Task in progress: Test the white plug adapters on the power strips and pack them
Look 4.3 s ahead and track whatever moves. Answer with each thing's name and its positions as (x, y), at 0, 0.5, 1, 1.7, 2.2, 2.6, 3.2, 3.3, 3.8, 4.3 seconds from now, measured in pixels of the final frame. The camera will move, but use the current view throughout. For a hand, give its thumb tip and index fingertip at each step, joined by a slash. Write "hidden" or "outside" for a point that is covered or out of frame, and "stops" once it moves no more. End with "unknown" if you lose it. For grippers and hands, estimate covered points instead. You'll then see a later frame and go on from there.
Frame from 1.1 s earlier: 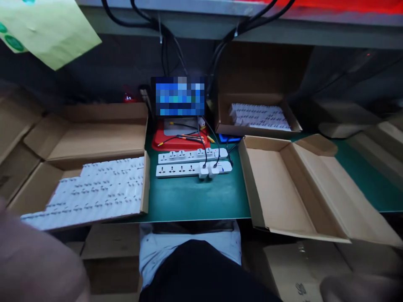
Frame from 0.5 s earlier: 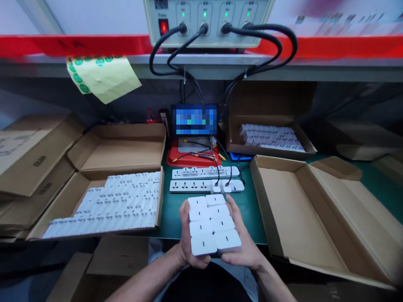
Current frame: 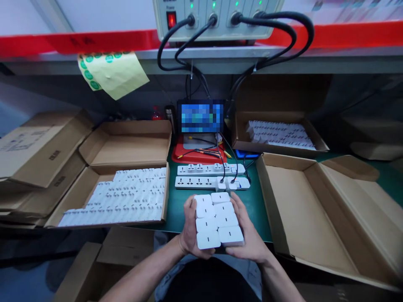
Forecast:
bunch of white plug adapters: (217, 221) (220, 213) (202, 209) stops
white plug adapter: hidden hidden (200, 207) (188, 184) (198, 184) (196, 185) (192, 187) stops
white plug adapter: hidden hidden (227, 196) (201, 183) stops
black test cable: (224, 172) (224, 172) (224, 172) (224, 172) (224, 172) (223, 170) (200, 165) (190, 165) (187, 168) (191, 170)
black test cable: (237, 171) (237, 171) (237, 171) (237, 171) (237, 171) (236, 170) (220, 172) (213, 172) (205, 172) (206, 171)
right hand: (226, 250)/(232, 196) (236, 233)/(227, 213) (232, 200)/(228, 187) (202, 192)/(203, 177) (219, 184)/(222, 183) (233, 183)/(234, 186) (216, 180)/(215, 183) (210, 181)/(208, 185) (204, 183)/(204, 185) (223, 190)/(212, 179)

